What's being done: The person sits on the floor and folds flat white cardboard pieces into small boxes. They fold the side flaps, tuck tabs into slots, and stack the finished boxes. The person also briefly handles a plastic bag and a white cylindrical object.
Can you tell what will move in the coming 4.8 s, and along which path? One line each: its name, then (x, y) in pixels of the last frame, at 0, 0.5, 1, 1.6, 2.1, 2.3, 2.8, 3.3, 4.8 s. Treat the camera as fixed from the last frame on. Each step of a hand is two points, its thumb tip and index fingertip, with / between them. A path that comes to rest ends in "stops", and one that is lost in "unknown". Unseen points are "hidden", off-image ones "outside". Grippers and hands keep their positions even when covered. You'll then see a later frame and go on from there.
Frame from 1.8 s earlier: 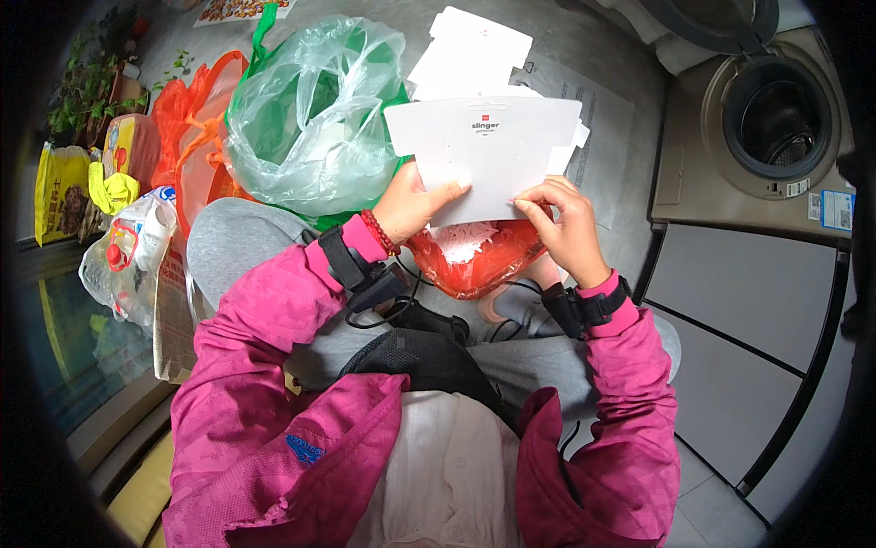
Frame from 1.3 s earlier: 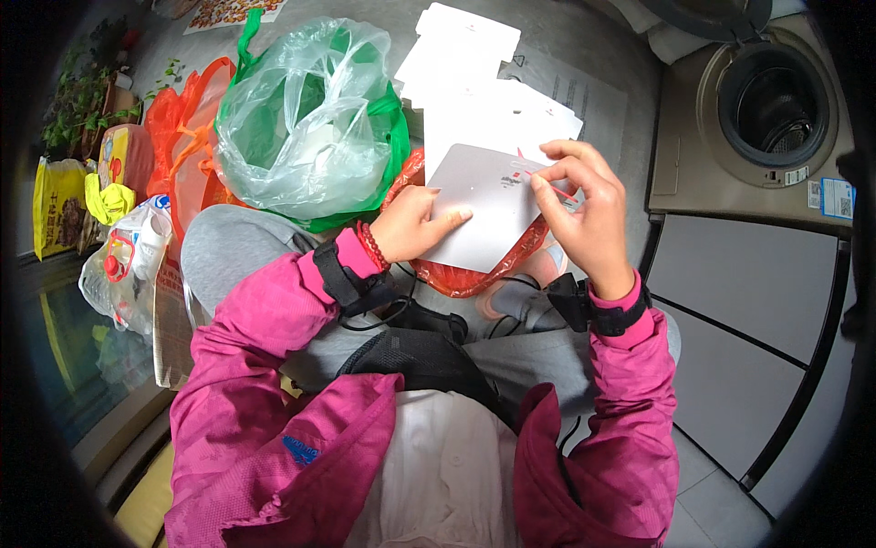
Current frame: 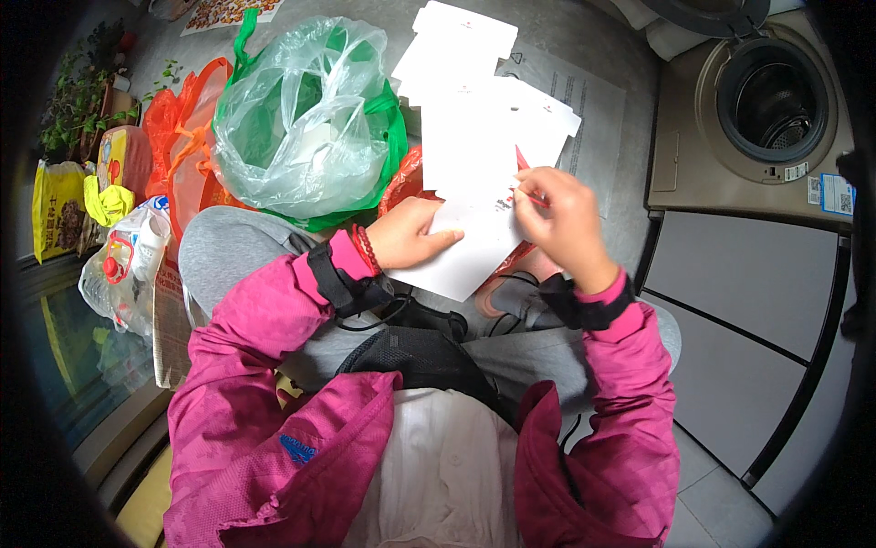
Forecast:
flat white cardboard piece with logo: (472, 236) (480, 249) (482, 235) (578, 112) (541, 118) stops
flat white cardboard piece with logo: (468, 134) (468, 134) (468, 134) (468, 134) (468, 134) (463, 124) (460, 125) (436, 156) (457, 212)
left hand: (466, 238)/(459, 226) (460, 249)/(461, 237) (446, 219)/(456, 199) (424, 146)/(425, 139) (431, 152)/(428, 137) (438, 156)/(442, 138) (428, 157)/(424, 130) (447, 168)/(450, 154) (473, 219)/(462, 174)
right hand: (524, 196)/(531, 198) (531, 189)/(531, 195) (548, 190)/(546, 198) (599, 143)/(594, 149) (533, 143)/(533, 148) (504, 151)/(507, 153) (516, 142)/(517, 144) (512, 187)/(517, 185) (479, 213)/(491, 216)

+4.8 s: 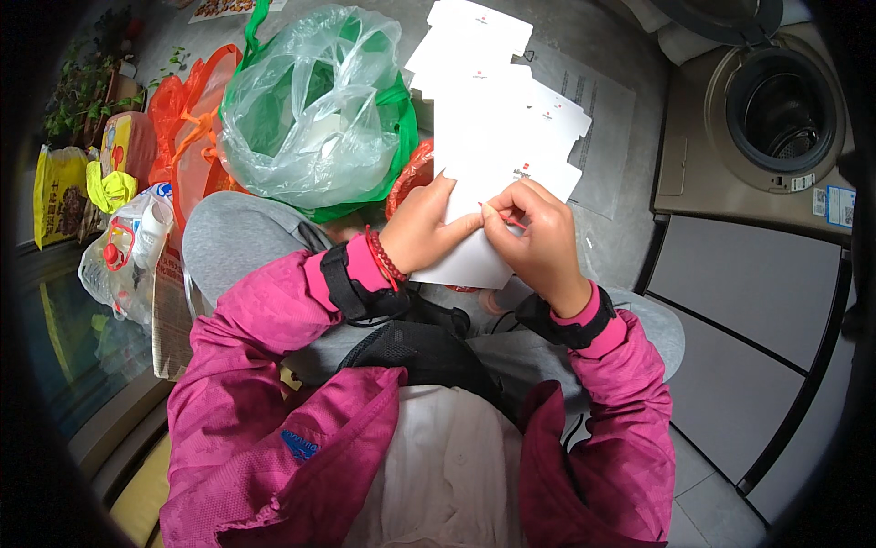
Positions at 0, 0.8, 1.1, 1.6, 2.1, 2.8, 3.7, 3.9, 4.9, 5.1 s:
flat white cardboard piece with logo: (495, 205) (490, 217) (500, 217) (507, 201) (503, 199) (489, 187) (507, 223) (506, 228) (512, 258) (504, 255)
left hand: (485, 216)/(475, 169) (479, 217)/(469, 175) (481, 215)/(473, 178) (471, 204)/(465, 179) (472, 203)/(464, 178) (463, 190)/(455, 159) (478, 216)/(475, 206) (479, 225)/(471, 214) (478, 239)/(485, 219) (477, 240)/(482, 222)
right hand: (491, 210)/(503, 212) (525, 205)/(534, 207) (527, 201)/(537, 203) (544, 205)/(553, 207) (535, 212)/(543, 213) (517, 215)/(521, 219) (548, 188)/(553, 189) (544, 194)/(553, 194) (556, 199)/(555, 209) (563, 189)/(559, 197)

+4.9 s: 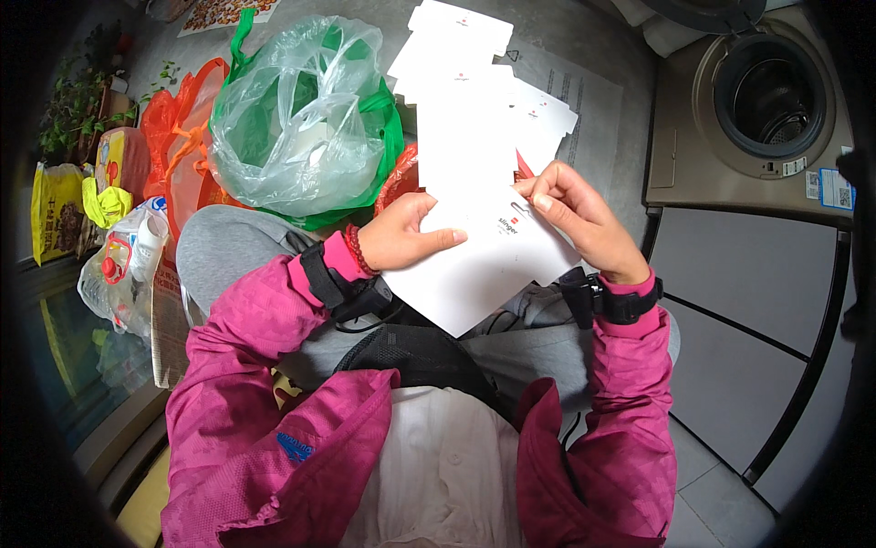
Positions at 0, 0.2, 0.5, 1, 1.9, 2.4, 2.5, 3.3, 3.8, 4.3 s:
flat white cardboard piece with logo: (479, 253) (479, 252) (478, 253) (453, 190) (579, 119) (537, 113) stops
flat white cardboard piece with logo: (465, 123) (465, 123) (465, 123) (465, 123) (465, 123) (465, 123) (451, 113) (447, 110) (365, 120) (296, 161)
left hand: (464, 239)/(470, 219) (462, 241)/(467, 223) (462, 238)/(467, 218) (431, 178)/(430, 161) (427, 171)/(429, 184) (419, 153)/(414, 139) (427, 158)/(428, 142) (437, 172)/(422, 145) (418, 123)/(416, 106) (442, 165)/(435, 137)
right hand: (537, 196)/(538, 205) (544, 186)/(542, 193) (541, 184)/(539, 184) (525, 219)/(527, 220) (601, 150)/(600, 155) (526, 145)/(527, 147) (510, 152)/(512, 153) (509, 150)/(512, 151) (502, 180)/(503, 179) (484, 186)/(490, 186)

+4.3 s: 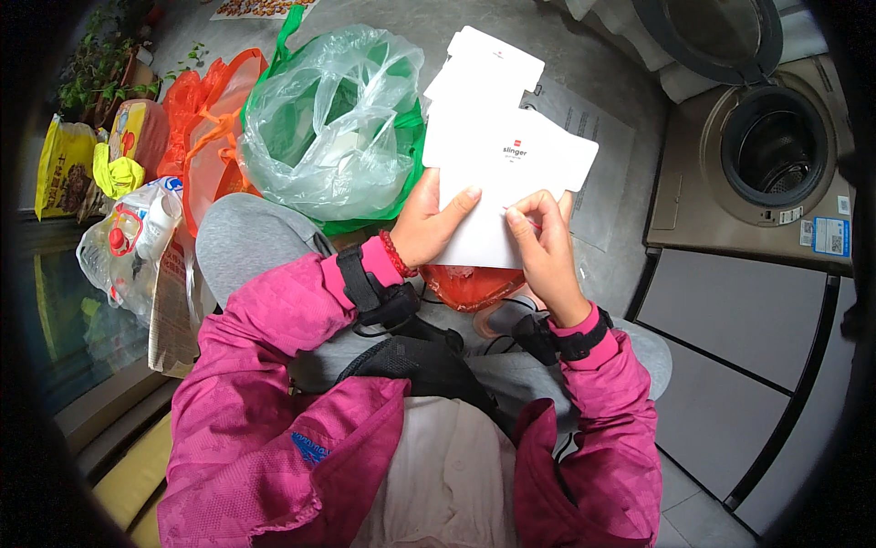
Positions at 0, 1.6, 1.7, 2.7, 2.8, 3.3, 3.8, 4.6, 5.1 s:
flat white cardboard piece with logo: (498, 186) (514, 235) (515, 235) (521, 226) (519, 223) (512, 219) stops
left hand: (475, 190)/(469, 164) (488, 241)/(489, 223) (487, 243)/(489, 225) (474, 241)/(494, 223) (472, 237)/(491, 220) (475, 234)/(487, 218) (475, 232)/(481, 218) stops
right hand: (510, 214)/(515, 215) (559, 225)/(560, 214) (562, 225)/(564, 214) (516, 233)/(548, 189) (513, 235)/(552, 180) (519, 234)/(549, 181) (526, 232)/(549, 185) (529, 232)/(548, 189) (529, 236)/(545, 195)

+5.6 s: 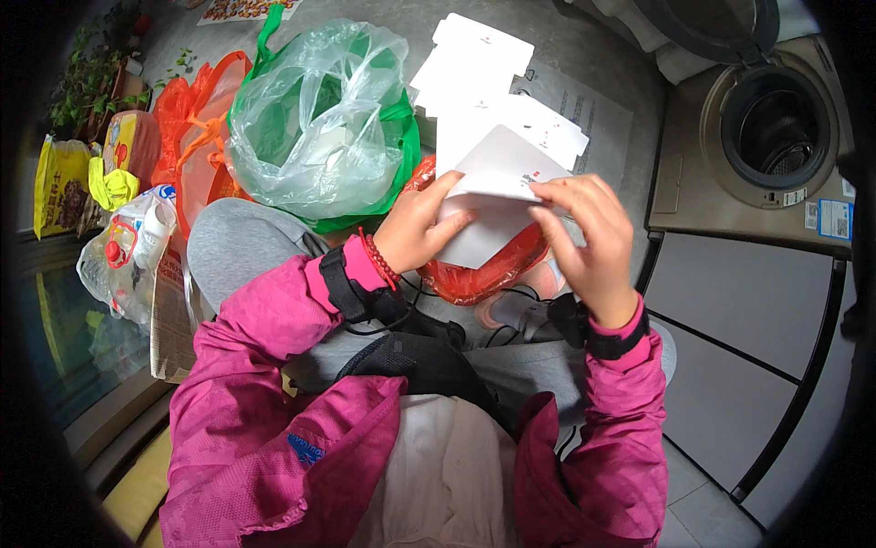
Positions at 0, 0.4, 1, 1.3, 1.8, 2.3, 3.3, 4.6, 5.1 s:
flat white cardboard piece with logo: (493, 201) (488, 190) (496, 159) (491, 204) (495, 239) (494, 228) (490, 200) (501, 242) (491, 252)
left hand: (468, 218)/(467, 178) (470, 182)/(448, 105) (454, 168)/(442, 138) (467, 219)/(465, 203) (476, 242)/(488, 214) (473, 221)/(484, 188) (463, 196)/(466, 165) (468, 250)/(466, 228) (464, 259)/(468, 234)
right hand: (542, 211)/(548, 194) (540, 171)/(538, 162) (544, 143)/(546, 137) (558, 182)/(555, 176) (559, 204)/(558, 171) (576, 190)/(576, 188) (585, 218)/(604, 154) (560, 223)/(562, 211) (555, 241)/(534, 217)

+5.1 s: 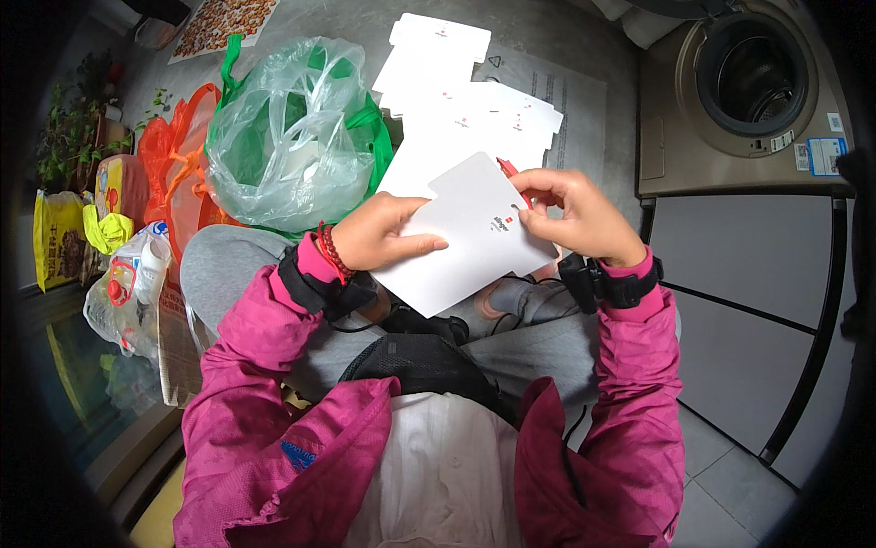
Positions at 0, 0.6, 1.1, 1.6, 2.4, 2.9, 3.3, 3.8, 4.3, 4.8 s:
flat white cardboard piece with logo: (465, 237) (457, 229) (457, 226) (461, 229) (479, 189) (475, 184) (477, 190) (471, 210) stops
left hand: (440, 249)/(442, 224) (431, 241)/(431, 218) (429, 238)/(430, 214) (437, 243)/(437, 221) (460, 210)/(458, 199) (458, 211)/(453, 199) (458, 214)/(447, 191) (460, 215)/(456, 192) (455, 223)/(449, 206) (445, 207)/(435, 162)
right hand: (527, 217)/(502, 195) (526, 188)/(521, 178) (529, 192)/(525, 182) (514, 200)/(512, 188) (475, 196)/(483, 195) (469, 199)/(481, 200) (468, 201)/(476, 200) (482, 186)/(493, 196) (480, 192)/(492, 200) (516, 190)/(524, 198)

